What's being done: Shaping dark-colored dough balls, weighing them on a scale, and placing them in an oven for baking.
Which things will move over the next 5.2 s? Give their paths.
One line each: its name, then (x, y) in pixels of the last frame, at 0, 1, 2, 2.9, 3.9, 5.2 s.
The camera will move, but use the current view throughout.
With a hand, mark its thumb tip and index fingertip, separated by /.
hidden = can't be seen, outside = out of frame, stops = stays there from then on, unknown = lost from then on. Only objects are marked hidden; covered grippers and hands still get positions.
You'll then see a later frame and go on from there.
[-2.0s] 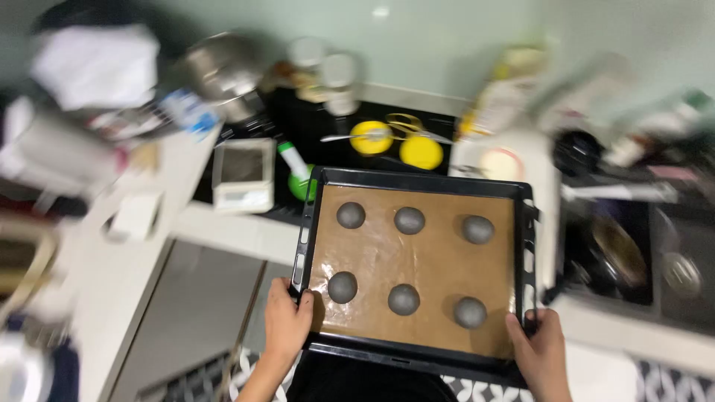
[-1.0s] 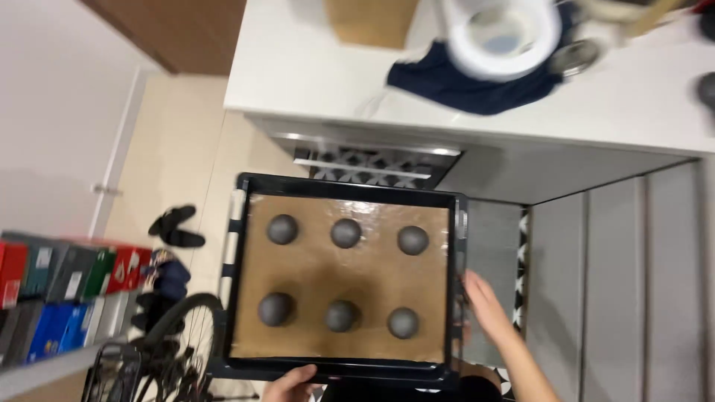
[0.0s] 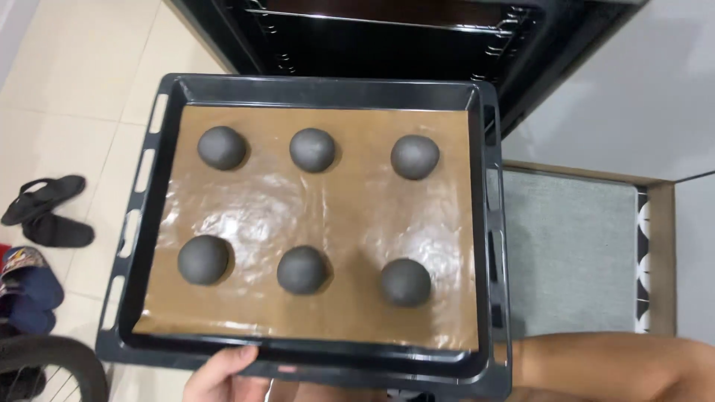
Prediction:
black baking tray with tan liner and six dough balls: (313, 229) (357, 143) (364, 39) hidden hidden hidden
glass oven door with steel handle: (392, 155) (359, 271) (359, 271) (340, 84) (457, 179) hidden
left hand: (252, 344)/(260, 303) (320, 212)/(327, 202) (326, 67)/(331, 68) (391, 340)/(387, 338) (446, 302)/(449, 297) outside
right hand: (427, 348)/(425, 327) (410, 352)/(399, 325) (389, 325)/(384, 301) (391, 81)/(397, 81) outside outside

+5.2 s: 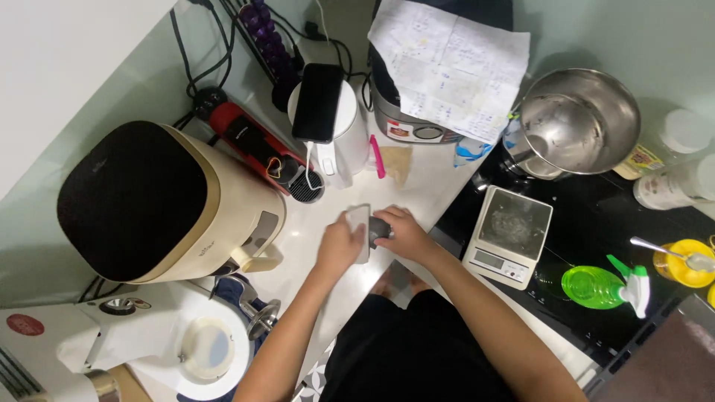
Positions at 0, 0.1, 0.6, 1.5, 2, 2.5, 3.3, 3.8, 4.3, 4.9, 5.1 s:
white dough scraper: (359, 231) (367, 231) (398, 226) (349, 267) (352, 244) (403, 244) (399, 264) (393, 236) (387, 270) (397, 242) (402, 224)
lump of dark gray dough: (378, 229) (378, 228) (351, 232) (376, 229) (383, 232) (388, 233) (422, 224) stops
small dark gray dough ball: hidden hidden (423, 213) (527, 236) stops
left hand: (359, 222)/(347, 212) (371, 226)/(363, 217) (390, 223)/(384, 217) (348, 261)/(337, 255) (353, 240)/(336, 233) (404, 252)/(393, 233) (401, 267)/(390, 260) (396, 231)/(388, 228) (388, 269)/(377, 258) (399, 243)/(390, 232) (403, 230)/(394, 226)
right hand: (379, 242)/(376, 213) (379, 243)/(376, 218) (418, 224)/(425, 204) (387, 245)/(381, 214) (398, 245)/(400, 232) (411, 249)/(412, 239) (506, 243)/(518, 215) (407, 250)/(408, 238) (528, 236)/(542, 218) (420, 239)/(420, 229) (409, 244)/(412, 231)

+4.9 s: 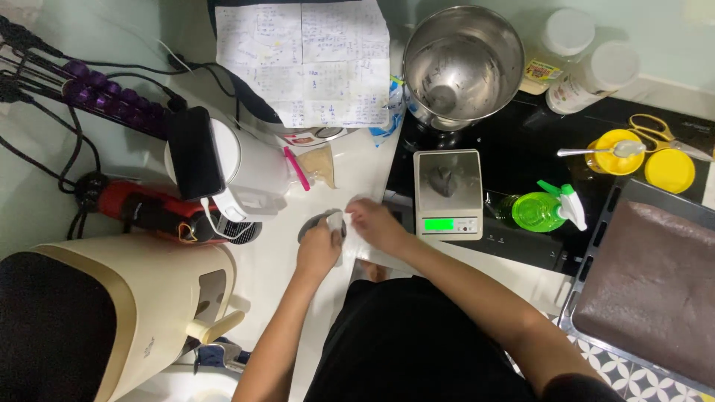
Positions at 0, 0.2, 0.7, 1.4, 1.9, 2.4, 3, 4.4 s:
white dough scraper: (335, 232) (334, 212) (323, 254) (347, 239) (329, 254) (328, 249) (320, 251) (319, 253)
small dark gray dough ball: (444, 182) (444, 182) (444, 182) (444, 182) (444, 182) (444, 182) (444, 182) (424, 264)
left hand: (338, 231)/(328, 224) (338, 216)/(329, 215) (323, 251)/(316, 250) (346, 234)/(338, 231) (331, 251)/(320, 248) (330, 245)/(317, 239) (317, 245)/(309, 242) (435, 275)/(439, 240)
right hand: (356, 220)/(351, 210) (349, 228)/(345, 215) (346, 230)/(343, 217) (354, 230)/(351, 218) (374, 211)/(372, 194) (361, 222)/(351, 208) (339, 235)/(341, 229) (486, 224)/(444, 177)

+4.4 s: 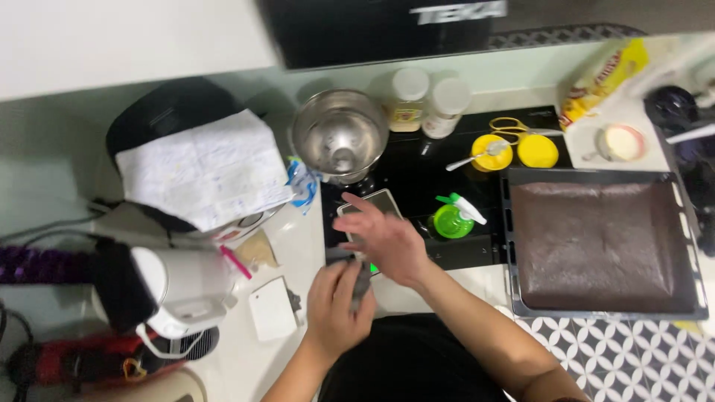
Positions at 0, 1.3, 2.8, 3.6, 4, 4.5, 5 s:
small dark gray dough ball: (360, 279) hidden hidden (377, 312) (346, 291) (370, 309) (381, 300)
left hand: (369, 283)/(356, 252) (370, 297)/(365, 292) (383, 291)/(376, 285) (395, 309)/(386, 296) (381, 292)/(372, 282) (388, 305)/(378, 293) (393, 300)/(386, 290)
right hand: (384, 222)/(340, 200) (375, 211)/(274, 244) (387, 203)/(287, 235) (379, 204)/(280, 242) (375, 213)/(277, 245) (388, 208)/(285, 237) (376, 207)/(272, 240)

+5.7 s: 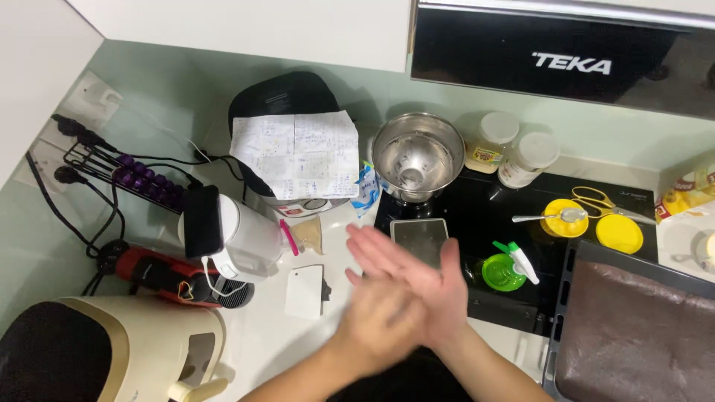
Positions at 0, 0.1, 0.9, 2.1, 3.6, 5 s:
small dark gray dough ball: (397, 315) (393, 291) (390, 297) (390, 300) hidden (630, 389)
left hand: (422, 312)/(420, 308) (426, 312)/(425, 299) (424, 303)/(417, 290) (428, 315)/(423, 305) outside/(516, 392) outside
right hand: (453, 237)/(356, 236) (439, 243)/(344, 245) (442, 238)/(345, 240) (441, 240)/(345, 243) (567, 343)/(446, 285) (709, 366)/(590, 305)

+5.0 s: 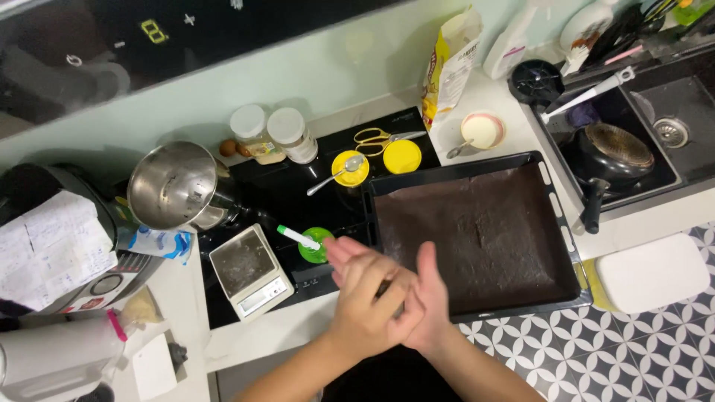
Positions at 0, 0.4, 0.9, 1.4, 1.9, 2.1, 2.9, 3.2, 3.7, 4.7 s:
small dark gray dough ball: (388, 293) (389, 294) (390, 297) (391, 299) (415, 325) (406, 298) (445, 281) (421, 223) (397, 209) (397, 209)
left hand: (422, 315)/(415, 298) (428, 323)/(421, 307) (434, 330)/(425, 311) (422, 314)/(415, 295) (431, 325)/(426, 305) (428, 304)/(417, 270) (441, 295)/(445, 274) (425, 236)/(421, 217) (376, 280)/(370, 272) (189, 353)/(173, 356)
right hand: (436, 238)/(343, 239) (440, 233)/(345, 233) (435, 233)/(335, 237) (445, 237)/(349, 234) (451, 237)/(351, 235) (440, 228)/(350, 232) (470, 252)/(418, 263) (482, 257)/(439, 263) (445, 273)/(427, 280) (214, 347)/(191, 332)

